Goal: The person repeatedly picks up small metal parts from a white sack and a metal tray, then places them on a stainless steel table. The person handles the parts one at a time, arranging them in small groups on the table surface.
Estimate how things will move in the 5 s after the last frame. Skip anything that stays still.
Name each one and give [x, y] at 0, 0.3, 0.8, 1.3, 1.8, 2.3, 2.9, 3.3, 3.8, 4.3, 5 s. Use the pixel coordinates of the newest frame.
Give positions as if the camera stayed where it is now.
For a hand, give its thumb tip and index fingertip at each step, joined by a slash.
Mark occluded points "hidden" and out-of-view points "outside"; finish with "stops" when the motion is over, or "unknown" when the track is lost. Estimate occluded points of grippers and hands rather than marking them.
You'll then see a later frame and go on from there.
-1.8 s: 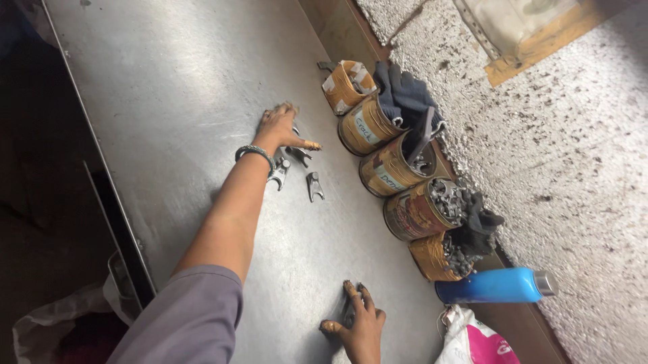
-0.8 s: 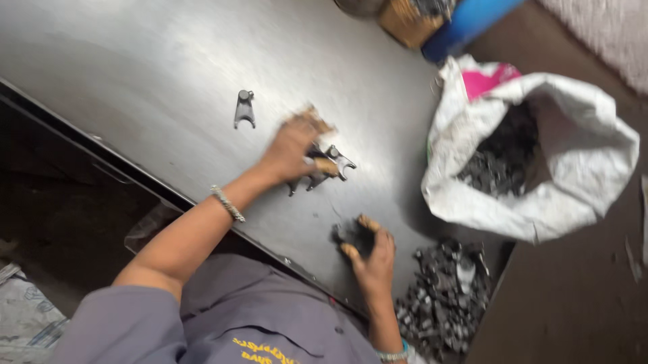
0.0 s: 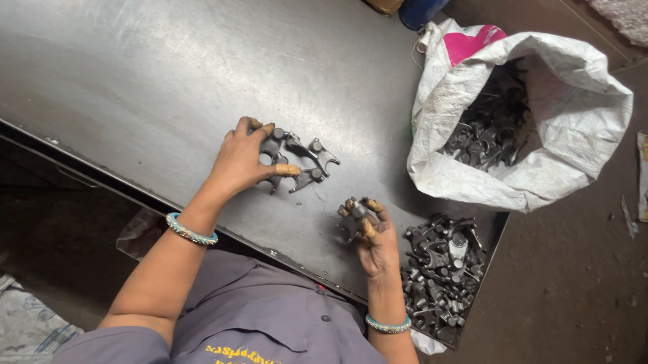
metal shift fork: [307, 179] [307, 179] [307, 176] [344, 206] [419, 174] hidden hidden hidden hidden hidden hidden
metal shift fork: [322, 156] [322, 156] [322, 156] [322, 156] [322, 156] [325, 149] [346, 186] [348, 181] [357, 193] [354, 208] [340, 211]
metal shift fork: [275, 176] [275, 171] [277, 169] [298, 177] [316, 192] stops
metal shift fork: [271, 145] [272, 144] [276, 143] [300, 157] [308, 173] stops
metal shift fork: hidden hidden [58, 12] [58, 12] [58, 12] [58, 12] [58, 12] outside [184, 51] [288, 161] [294, 174]
shiny metal shift fork: hidden hidden hidden hidden hidden outside [203, 78] [210, 85] [209, 89] [291, 148] [288, 152]
left hand: [296, 174]/[271, 126] [277, 196]/[271, 123] [259, 182]/[275, 123] [289, 191]/[303, 136] [296, 176]/[284, 122] [148, 48]/outside [257, 117]/[240, 69] outside [221, 88]/[197, 49] [305, 170]/[297, 147] [319, 205]/[324, 211]
right hand: [363, 221]/[369, 202] [366, 214]/[360, 199] [308, 183]/[319, 148] [350, 212]/[354, 195] [436, 182]/[420, 164] [325, 156]/[321, 136] [340, 201]/[353, 178] [348, 198]/[356, 183] [379, 204]/[381, 186] [374, 213]/[378, 194] [359, 217]/[355, 206]

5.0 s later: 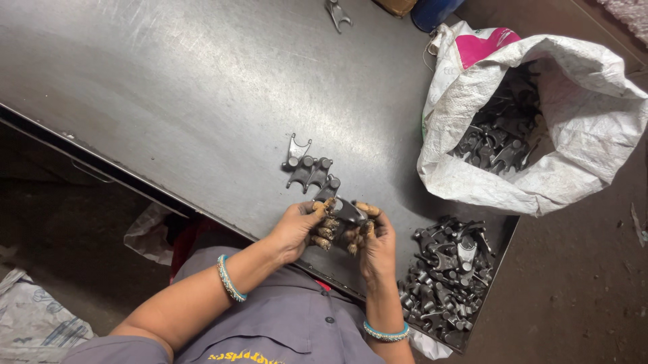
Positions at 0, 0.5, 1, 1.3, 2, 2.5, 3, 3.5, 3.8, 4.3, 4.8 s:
metal shift fork: [347, 212] [372, 206] hidden hidden hidden hidden hidden hidden hidden hidden hidden
metal shift fork: [337, 224] [337, 224] [333, 231] [337, 227] [360, 226] [387, 244] outside hidden hidden hidden hidden
metal shift fork: [327, 189] [327, 189] [327, 189] [327, 189] [327, 189] [327, 189] [327, 189] [327, 189] [325, 195] [336, 223] [366, 225]
shiny metal shift fork: [296, 152] [296, 152] [296, 152] [296, 152] [296, 152] [291, 165] [275, 162] [294, 169] [296, 160] [299, 162] [321, 176]
metal shift fork: [337, 14] [337, 14] [334, 4] [321, 46] [292, 138] [289, 155] [275, 153] hidden hidden hidden hidden
left hand: [325, 206]/[330, 212] [336, 187]/[326, 184] [328, 30]/[353, 1] unknown
right hand: [366, 219]/[361, 208] [399, 215]/[395, 205] [347, 242]/[346, 215] [338, 242]/[352, 224] [344, 242]/[377, 224] [385, 254]/[401, 240] outside [481, 298]/[496, 296] [336, 205]/[330, 178] [335, 236]/[349, 214] [383, 232]/[375, 227]

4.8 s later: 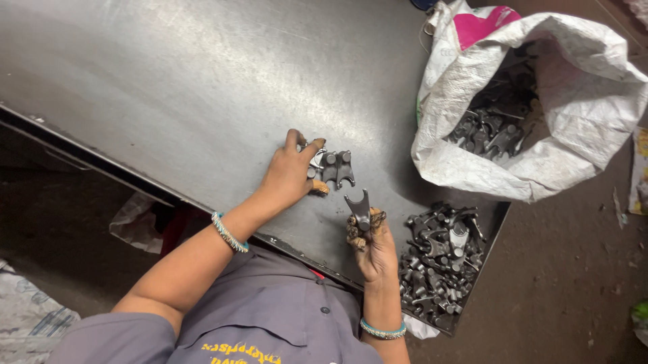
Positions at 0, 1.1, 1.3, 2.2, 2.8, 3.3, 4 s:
metal shift fork: [344, 169] [361, 197] [357, 203] hidden hidden hidden hidden
metal shift fork: [329, 168] [329, 168] [329, 168] [343, 179] [356, 215] hidden hidden
shiny metal shift fork: [316, 162] [307, 162] [309, 166] [325, 172] [325, 172] [318, 174] [345, 201]
metal shift fork: hidden [297, 162] [302, 167] [299, 158] [317, 177] [290, 166] [330, 183]
left hand: [315, 185]/[322, 141] [301, 183]/[303, 140] [307, 185]/[309, 142] [306, 186]/[298, 144] [323, 192]/[318, 165] [303, 164]/[301, 142] [318, 168]/[336, 182]
right hand: [376, 218]/[368, 212] [341, 200]/[360, 186] [354, 213]/[371, 199] [329, 190]/[345, 171] [371, 215]/[375, 195] [317, 185]/[330, 155] [373, 209]/[383, 185]

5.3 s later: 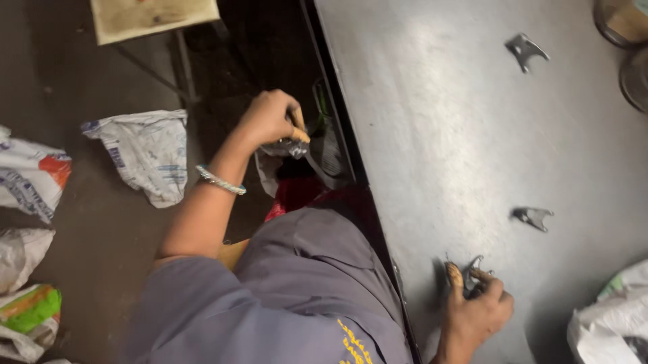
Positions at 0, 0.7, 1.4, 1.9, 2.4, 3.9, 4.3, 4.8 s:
metal shift fork: [473, 275] [459, 281] [489, 332] outside hidden hidden hidden hidden
metal shift fork: [533, 216] [533, 216] [533, 216] [533, 216] [533, 216] [536, 257] [511, 277] [511, 277]
shiny metal shift fork: hidden hidden hidden hidden hidden [512, 344] [490, 351] outside
metal shift fork: hidden hidden hidden hidden hidden hidden [494, 242] [500, 256]
left hand: [306, 140]/[302, 127] [307, 94]/[302, 87] [426, 202]/[445, 153] [415, 219]/[451, 171] [470, 225]/[539, 199] [536, 261]/[548, 248] [496, 278]/[510, 259] [466, 267]/[496, 234]
right hand: [451, 270]/[478, 277] [456, 292]/[494, 296] [487, 354]/[485, 325] outside outside [486, 336]/[517, 346] outside/[486, 351] outside/[604, 338]

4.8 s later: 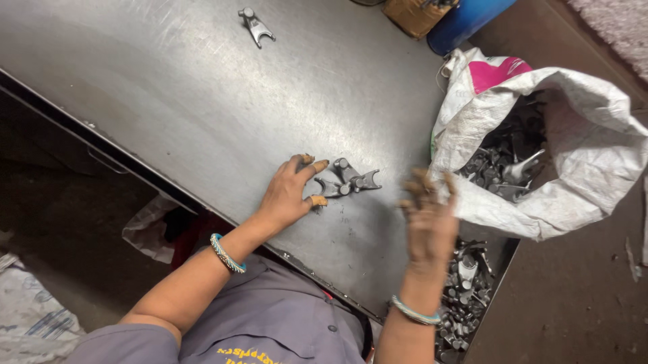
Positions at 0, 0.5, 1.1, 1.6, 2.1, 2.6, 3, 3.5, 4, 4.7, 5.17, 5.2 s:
metal shift fork: [362, 181] [367, 209] [366, 220] [373, 225] hidden hidden hidden hidden hidden hidden hidden hidden
metal shift fork: [330, 187] [340, 195] [350, 212] [353, 208] [344, 207] [347, 223] [347, 223] [347, 223] [353, 222] [346, 219] [191, 232] [176, 236]
metal shift fork: [344, 169] [344, 169] [344, 169] [344, 169] [344, 169] [348, 201] [349, 199] [348, 199] [350, 200] [346, 198] stops
metal shift fork: hidden hidden hidden hidden hidden hidden [504, 154] [543, 174] [416, 221] [369, 231] [346, 223] [347, 225]
left hand: [325, 201]/[326, 162] [337, 205]/[337, 182] [345, 210]/[350, 212] [344, 204]/[345, 205] [347, 187]/[353, 163] [353, 211]/[356, 196] [350, 211]/[357, 194] [350, 213]/[358, 193] [360, 214]/[357, 192] [360, 222]/[362, 215] [196, 225]/[190, 218] [185, 226]/[178, 219]
right hand: [430, 207]/[429, 181] [380, 218]/[400, 200] [379, 234]/[381, 220] [396, 233]/[395, 225] [339, 232]/[352, 209] [480, 184]/[485, 164] [488, 169]/[484, 148] [510, 171]/[537, 167] [419, 232]/[427, 232] [368, 240]/[381, 238] [345, 238]/[354, 213] [347, 235]/[355, 213]

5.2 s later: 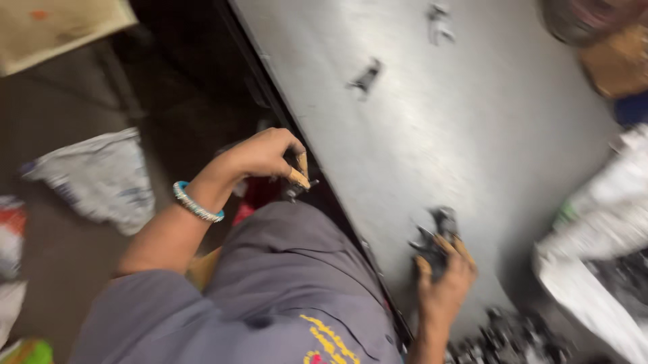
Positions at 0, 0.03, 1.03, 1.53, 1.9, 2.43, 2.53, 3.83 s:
metal shift fork: [296, 186] [281, 182] hidden hidden hidden hidden hidden hidden
metal shift fork: [444, 222] [444, 222] [444, 222] [444, 222] [444, 222] [444, 248] [443, 255] outside
metal shift fork: [429, 249] [429, 250] [433, 261] [440, 269] outside hidden hidden hidden
metal shift fork: [366, 78] [366, 78] [366, 78] [366, 78] [398, 85] [437, 180] [454, 202] [443, 226]
left hand: [303, 182]/[300, 174] [293, 178]/[288, 169] [368, 152]/[371, 129] [393, 142]/[393, 104] [373, 109]/[387, 65] [415, 187]/[420, 164] [427, 203]/[431, 184] [445, 350]/[453, 339]
right hand: [418, 260]/[441, 243] [421, 259]/[442, 243] [424, 273]/[444, 272] [457, 293]/[444, 279] [538, 280]/[557, 275] [443, 261]/[470, 254] [450, 273]/[475, 262] outside

